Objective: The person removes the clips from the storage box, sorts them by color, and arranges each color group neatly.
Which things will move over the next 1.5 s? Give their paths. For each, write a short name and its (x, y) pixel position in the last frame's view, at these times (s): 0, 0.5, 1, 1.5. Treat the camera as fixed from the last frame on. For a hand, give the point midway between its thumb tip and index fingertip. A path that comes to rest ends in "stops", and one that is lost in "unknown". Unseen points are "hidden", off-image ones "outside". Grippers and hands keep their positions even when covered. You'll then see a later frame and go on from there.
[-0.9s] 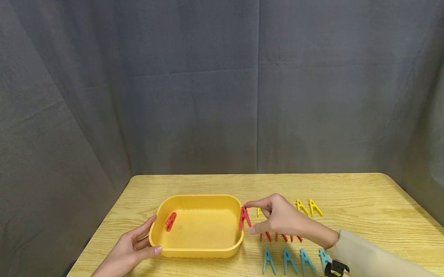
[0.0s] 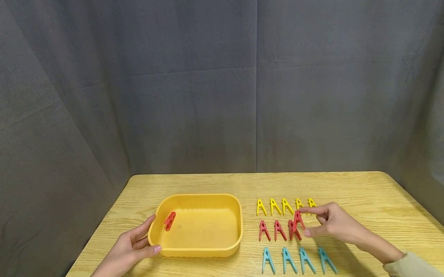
red plastic clothespin: (298, 220) (308, 229) stops
right hand: (297, 215) (306, 223) stops

